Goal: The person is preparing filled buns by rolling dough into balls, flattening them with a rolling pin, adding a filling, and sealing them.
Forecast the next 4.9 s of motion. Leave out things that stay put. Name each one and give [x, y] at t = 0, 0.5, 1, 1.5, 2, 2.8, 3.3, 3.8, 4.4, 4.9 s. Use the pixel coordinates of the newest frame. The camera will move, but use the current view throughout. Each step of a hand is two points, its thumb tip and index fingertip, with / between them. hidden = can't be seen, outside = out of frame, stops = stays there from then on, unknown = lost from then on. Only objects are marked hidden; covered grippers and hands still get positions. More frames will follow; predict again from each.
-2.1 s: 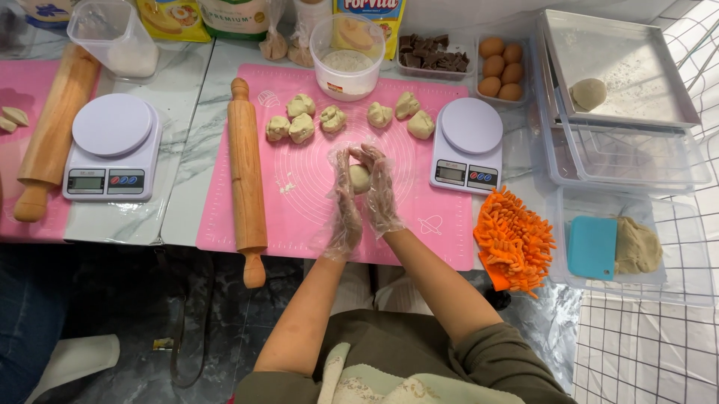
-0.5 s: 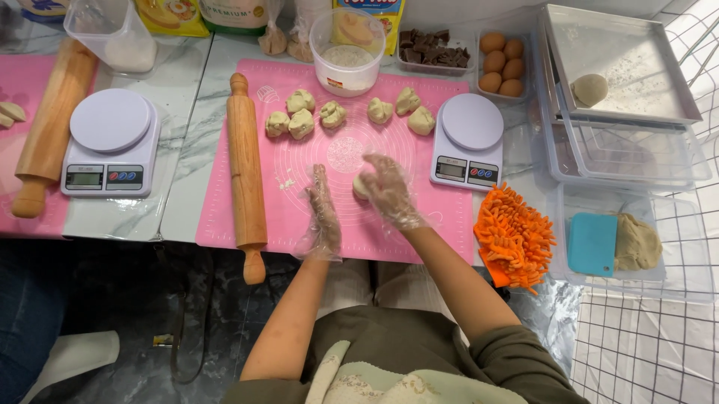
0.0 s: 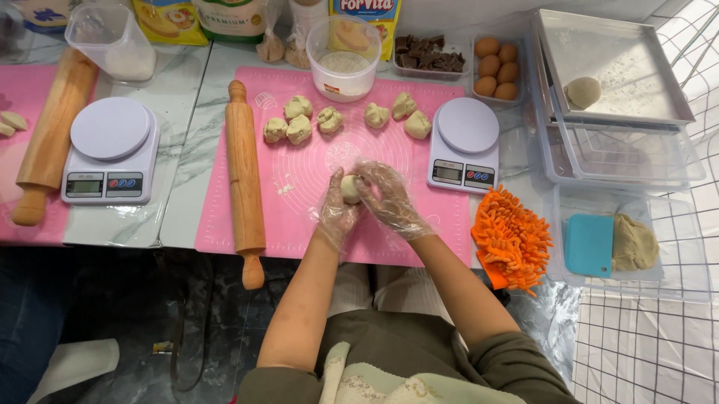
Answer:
smooth round dough ball: [351, 189] [349, 186] [361, 184] [362, 184] [349, 186] [357, 179] [360, 178] [364, 177] [361, 188] [348, 191]
left hand: [340, 169]/[353, 171] [344, 176]/[347, 169] [309, 171]/[335, 150] [309, 170]/[326, 145] [318, 216]/[323, 179] [323, 206]/[338, 182] [352, 179]/[355, 175] [352, 180]/[354, 170] [328, 199]/[345, 177] [320, 183]/[336, 163]
right hand: [351, 181]/[357, 162] [370, 186]/[365, 170] [368, 167]/[365, 147] [379, 166]/[365, 155] [374, 153]/[359, 144] [361, 169]/[362, 156] [360, 172]/[357, 156] [345, 194]/[354, 158] [376, 163]/[370, 147] [357, 171]/[367, 152]

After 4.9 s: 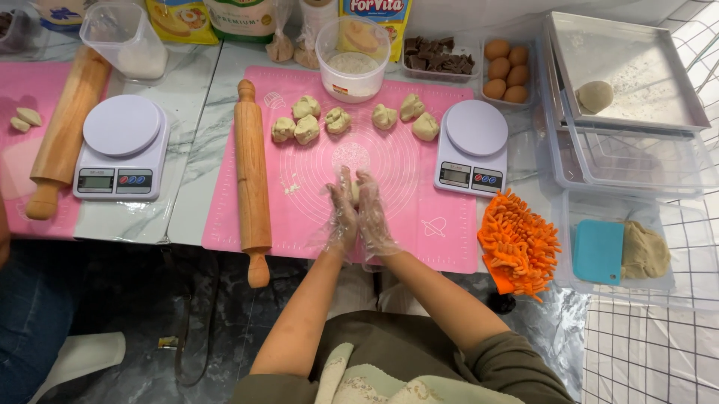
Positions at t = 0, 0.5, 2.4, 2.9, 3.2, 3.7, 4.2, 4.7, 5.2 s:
smooth round dough ball: [355, 193] [369, 183] [365, 179] [356, 180] [368, 178] [343, 187] [337, 196] [343, 203] [335, 190]
left hand: [328, 184]/[344, 164] [353, 204]/[358, 181] [342, 201]/[349, 175] [317, 191]/[337, 163] [324, 193]/[345, 168] [329, 174]/[341, 173] [330, 182]/[341, 183] [339, 188]/[346, 190] [315, 180]/[333, 174]
right hand: [365, 173]/[375, 154] [371, 173]/[374, 156] [387, 150]/[379, 142] [380, 177]/[372, 162] [372, 174]/[364, 161] [374, 178]/[367, 164] [346, 198]/[343, 192] [349, 200]/[346, 196] [353, 192]/[344, 179]

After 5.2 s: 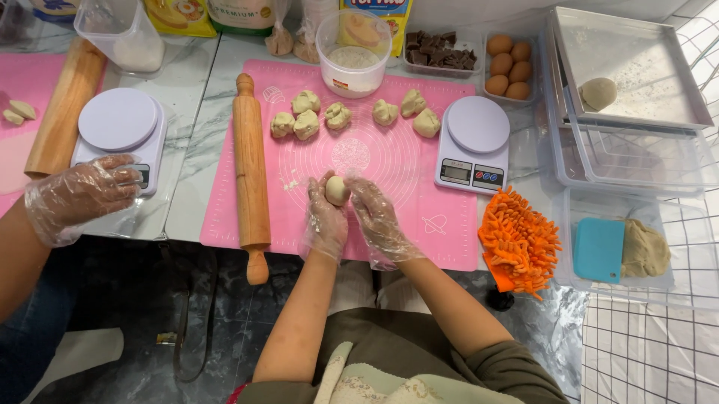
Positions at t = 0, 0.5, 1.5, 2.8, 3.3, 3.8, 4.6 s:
smooth round dough ball: [336, 190] [357, 184] [348, 184] [349, 185] [363, 180] stops
left hand: [316, 180]/[334, 173] [322, 195]/[335, 172] [336, 204]/[332, 182] [322, 184]/[330, 161] [345, 192]/[346, 167] [323, 184]/[334, 157] [356, 187]/[356, 161]
right hand: [355, 192]/[346, 178] [367, 178]/[358, 165] [368, 158]/[344, 153] [362, 196]/[363, 173] [360, 192]/[366, 168] [378, 186]/[380, 163] [373, 183]/[378, 163]

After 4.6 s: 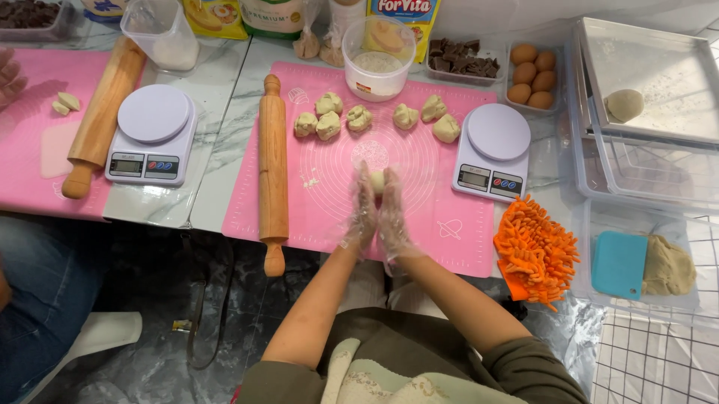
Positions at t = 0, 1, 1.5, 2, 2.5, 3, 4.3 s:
smooth round dough ball: [377, 183] [376, 184] [372, 187] [367, 184] [365, 187] [364, 190] [374, 182]
left hand: [371, 188]/[372, 163] [345, 198]/[345, 170] [353, 198]/[357, 156] [339, 194]/[347, 169] [325, 177]/[331, 152] [343, 228]/[348, 185] [352, 193]/[359, 164]
right hand: [388, 185]/[393, 166] [441, 151]/[418, 137] [428, 158]/[403, 145] [396, 160]/[375, 147] [392, 175]/[381, 163] [395, 161]/[371, 151] [400, 179]/[391, 163]

